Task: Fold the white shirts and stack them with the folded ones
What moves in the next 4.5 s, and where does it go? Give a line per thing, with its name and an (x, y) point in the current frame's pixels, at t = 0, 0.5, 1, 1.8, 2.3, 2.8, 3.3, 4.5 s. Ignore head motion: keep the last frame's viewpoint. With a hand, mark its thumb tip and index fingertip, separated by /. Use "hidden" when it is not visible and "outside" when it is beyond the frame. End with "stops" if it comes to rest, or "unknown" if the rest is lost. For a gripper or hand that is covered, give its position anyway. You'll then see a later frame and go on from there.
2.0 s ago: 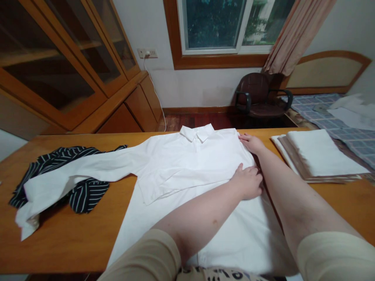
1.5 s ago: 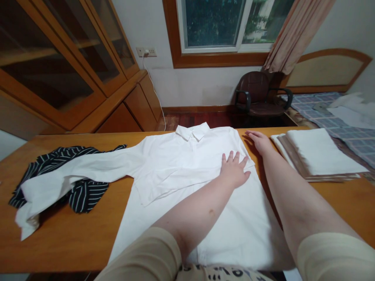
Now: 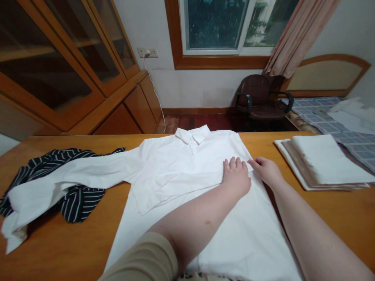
left hand: (250, 177)/(244, 161) (253, 180)/(247, 164) (256, 184)/(253, 169) (257, 184)/(253, 170) (258, 186)/(253, 172) (257, 185)/(255, 171) (257, 185)/(258, 175) (259, 188)/(258, 173)
right hand: (248, 161)/(252, 167) (251, 161)/(256, 168) (246, 154)/(249, 160) (244, 144)/(244, 147) (244, 141)/(247, 145) (245, 137)/(245, 141) (240, 133)/(236, 133) (244, 130)/(245, 133)

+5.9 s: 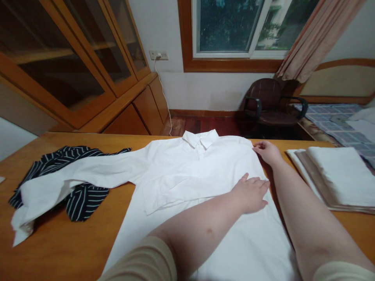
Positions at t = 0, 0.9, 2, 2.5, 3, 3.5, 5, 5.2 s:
left hand: (269, 201)/(269, 182) (269, 198)/(266, 180) (200, 185)/(199, 169) (194, 186)/(192, 170) (157, 196)/(160, 181) (157, 197)/(158, 180) (100, 175)/(98, 176) (106, 173)/(104, 174)
right hand: (253, 148)/(255, 146) (259, 149)/(257, 146) (238, 167)/(242, 154) (233, 155)/(238, 145) (236, 154)/(242, 145) (173, 194)/(175, 173) unknown

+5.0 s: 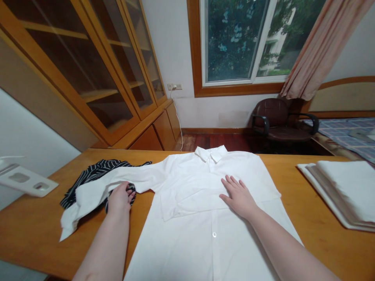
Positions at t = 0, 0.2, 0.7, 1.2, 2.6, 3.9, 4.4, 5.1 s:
left hand: (130, 182)/(128, 183) (133, 181)/(132, 182) (137, 180)/(135, 182) (132, 175)/(131, 177) (169, 180)/(169, 176) (199, 199)/(200, 186) (190, 204)/(197, 188) (161, 180)/(160, 184)

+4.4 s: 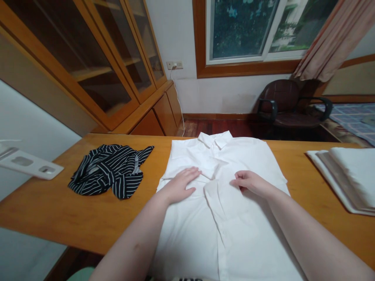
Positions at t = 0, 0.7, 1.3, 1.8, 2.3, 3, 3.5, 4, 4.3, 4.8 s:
left hand: (195, 188)/(202, 173) (164, 165)/(164, 169) (179, 168)/(178, 160) (184, 169)/(182, 159) (175, 149)/(176, 144) (173, 149)/(174, 146) stops
right hand: (231, 182)/(239, 185) (243, 176)/(249, 181) (245, 172)/(251, 177) (245, 170)/(250, 175) (245, 169)/(251, 176) (244, 170)/(251, 177) (260, 191)/(254, 189) (283, 196)/(289, 195) (287, 184)/(289, 191) (282, 195)/(290, 205)

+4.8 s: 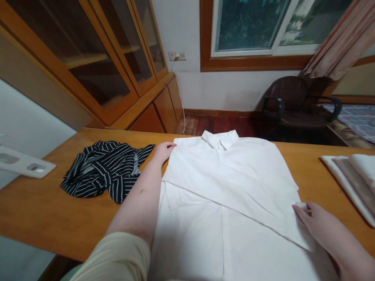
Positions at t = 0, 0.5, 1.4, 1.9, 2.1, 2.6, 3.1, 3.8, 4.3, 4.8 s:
left hand: (174, 147)/(176, 146) (171, 152)/(170, 150) (169, 168)/(165, 164) (204, 185)/(206, 170) (196, 178)/(195, 164) (189, 166)/(186, 157) (193, 158)/(190, 147) (186, 146)/(184, 146) (182, 144)/(175, 137) (181, 144)/(177, 136)
right hand: (295, 203)/(303, 215) (290, 198)/(294, 204) (290, 199)/(293, 208) (261, 206)/(259, 187) (262, 205)/(259, 186) (265, 198)/(268, 184) (238, 182)/(237, 167) (264, 150)/(265, 156) (278, 149)/(279, 149) (278, 147)/(276, 150)

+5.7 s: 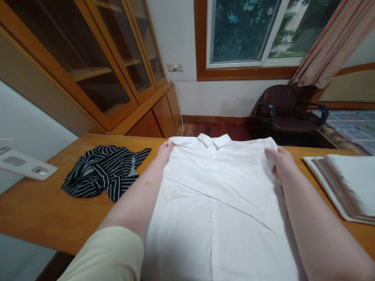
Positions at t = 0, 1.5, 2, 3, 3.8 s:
white collared shirt: (213, 201) (222, 205) (221, 204) (221, 208) (221, 208)
left hand: (175, 142)/(174, 143) (182, 168)/(181, 155) (188, 167)/(192, 165) (203, 174)/(203, 165) (201, 170)/(202, 170)
right hand: (265, 151)/(266, 148) (264, 174)/(265, 162) (262, 177)/(249, 168) (247, 180)/(239, 173) (248, 182)/(239, 177)

